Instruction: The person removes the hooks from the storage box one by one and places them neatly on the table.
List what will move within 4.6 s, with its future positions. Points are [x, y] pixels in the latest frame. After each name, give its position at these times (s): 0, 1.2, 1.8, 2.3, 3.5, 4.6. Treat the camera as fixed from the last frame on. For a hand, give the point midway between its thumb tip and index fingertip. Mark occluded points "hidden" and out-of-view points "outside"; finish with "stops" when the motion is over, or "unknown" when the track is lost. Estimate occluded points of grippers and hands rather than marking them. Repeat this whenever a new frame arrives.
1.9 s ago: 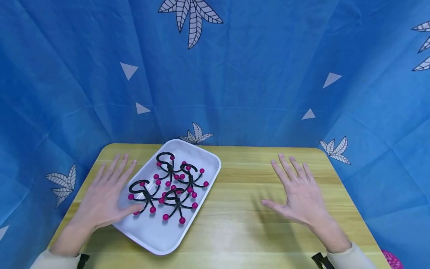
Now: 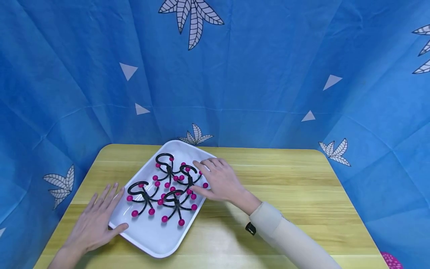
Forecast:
black hook with pink ball tips: [190, 181] [190, 182] [189, 181] [192, 174] [206, 163] [236, 158]
right hand: [195, 175] [189, 168] [188, 166] [191, 162] [208, 152] [238, 146]

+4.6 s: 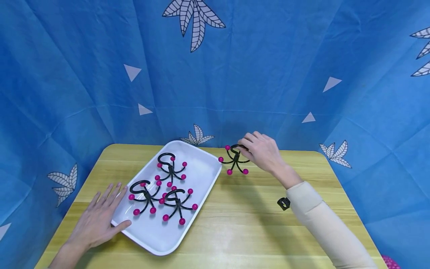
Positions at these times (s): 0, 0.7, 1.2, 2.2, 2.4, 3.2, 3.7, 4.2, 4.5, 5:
black hook with pink ball tips: [236, 158] [241, 164] stops
right hand: [239, 146] [244, 154] [244, 155] [242, 152] [240, 152] [218, 164] [198, 175] [184, 184] [180, 189] [177, 190]

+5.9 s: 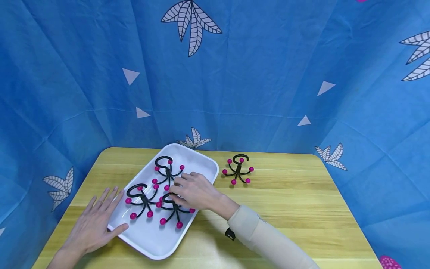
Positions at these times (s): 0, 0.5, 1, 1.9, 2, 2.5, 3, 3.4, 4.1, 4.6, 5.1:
black hook with pink ball tips: [175, 205] [177, 200] [180, 194] [202, 187] [206, 187] [222, 183] [238, 179] [251, 181] [267, 177] [272, 174] [272, 170]
right hand: [173, 193] [175, 191] [179, 185] [204, 178] [208, 178] [226, 174] [243, 171] [256, 171] [272, 167] [278, 164] [276, 161]

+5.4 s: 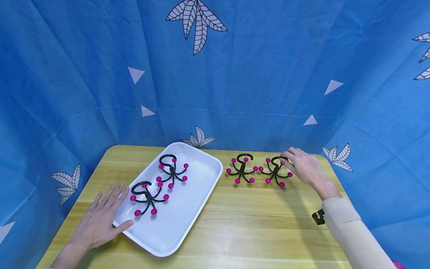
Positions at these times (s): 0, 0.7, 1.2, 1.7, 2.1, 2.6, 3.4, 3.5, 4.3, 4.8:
right hand: [281, 159] [283, 157] [279, 156] [262, 150] [239, 154] [213, 157] [186, 160] [184, 160] [173, 157] [168, 156]

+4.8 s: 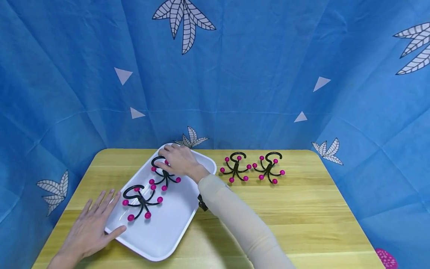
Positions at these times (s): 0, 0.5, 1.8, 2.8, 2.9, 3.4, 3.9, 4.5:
black hook with pink ball tips: [165, 173] [166, 173] [177, 171] [196, 176] [199, 178] [213, 187] [224, 195] [234, 199]
right hand: [161, 158] [161, 159] [173, 161] [194, 167] [197, 167] [212, 175] [224, 182] [235, 189]

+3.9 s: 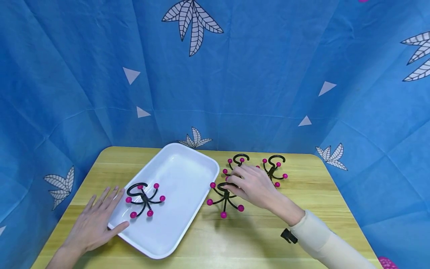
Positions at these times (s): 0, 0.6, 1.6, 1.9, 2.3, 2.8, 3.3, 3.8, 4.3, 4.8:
black hook with pink ball tips: [226, 195] [236, 200] [239, 199] stops
right hand: [227, 183] [238, 190] [242, 188] [242, 188] [237, 186] [218, 190] [194, 194] [171, 196] [157, 192] [144, 186]

